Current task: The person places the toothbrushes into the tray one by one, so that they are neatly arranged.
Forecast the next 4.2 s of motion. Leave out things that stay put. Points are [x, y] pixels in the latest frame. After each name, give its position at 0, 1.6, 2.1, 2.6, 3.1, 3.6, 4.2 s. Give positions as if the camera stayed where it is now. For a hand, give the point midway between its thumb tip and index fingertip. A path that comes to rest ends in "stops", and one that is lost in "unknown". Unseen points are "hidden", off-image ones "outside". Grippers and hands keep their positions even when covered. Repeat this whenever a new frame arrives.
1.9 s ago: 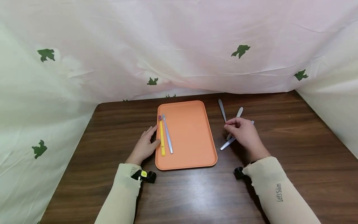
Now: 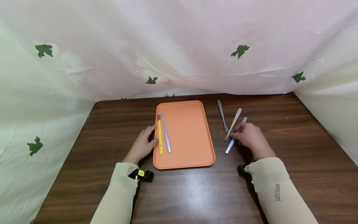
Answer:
light blue toothbrush: [236, 136] [236, 130] [229, 129] [214, 128] [200, 128] [188, 129] [178, 130]
right hand: [237, 135] [239, 130] [232, 130] [217, 129] [202, 129] [190, 131] [179, 132]

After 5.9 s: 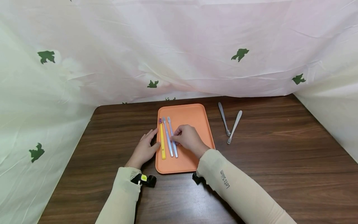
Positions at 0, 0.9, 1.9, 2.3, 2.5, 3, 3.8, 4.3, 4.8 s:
right hand: [175, 139] [181, 138] [195, 132] [202, 127] [208, 124] [218, 119] [242, 114] [245, 119] [247, 121]

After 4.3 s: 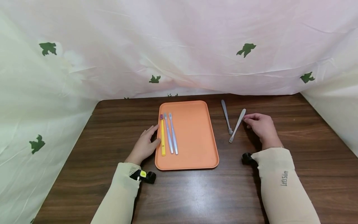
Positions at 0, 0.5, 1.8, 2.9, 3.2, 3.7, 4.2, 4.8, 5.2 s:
pale gray-green toothbrush: [238, 125] [238, 125] [241, 128] [245, 134] [244, 134] [237, 131] [231, 132] [225, 131] [222, 131]
right hand: [249, 118] [250, 120] [246, 122] [250, 135] [250, 136] [241, 132] [235, 134] [229, 134] [226, 133]

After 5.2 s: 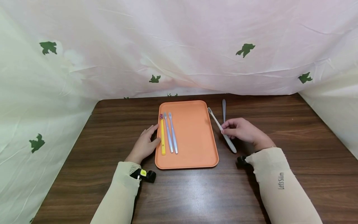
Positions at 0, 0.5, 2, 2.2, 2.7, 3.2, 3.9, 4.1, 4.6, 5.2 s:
pale gray-green toothbrush: [222, 130] [218, 126] [194, 126] [189, 126] [182, 128] [180, 132] stops
right hand: [225, 132] [220, 126] [196, 125] [191, 125] [184, 128] [181, 131] [181, 133] [181, 132] [182, 127] [188, 121]

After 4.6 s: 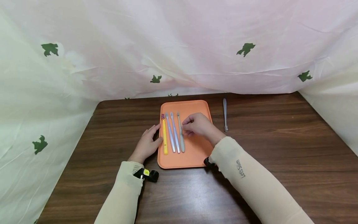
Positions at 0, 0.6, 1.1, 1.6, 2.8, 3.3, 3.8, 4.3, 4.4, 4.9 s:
dark gray toothbrush: [225, 114] [225, 114] [225, 114] [225, 114] [224, 115] [226, 116] [228, 116] [230, 115] [231, 115] [233, 114]
right hand: [184, 127] [190, 121] [201, 114] [211, 111] [227, 115] [229, 117] [231, 114] [231, 115] [232, 115] [234, 113]

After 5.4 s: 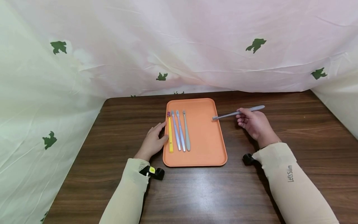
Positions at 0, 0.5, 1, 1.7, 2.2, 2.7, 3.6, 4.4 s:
dark gray toothbrush: [239, 113] [235, 112] [234, 112] [227, 122] [225, 122] [220, 123] [205, 122] [194, 128]
right hand: [243, 110] [244, 107] [246, 110] [236, 126] [234, 128] [227, 130] [209, 132] [198, 139]

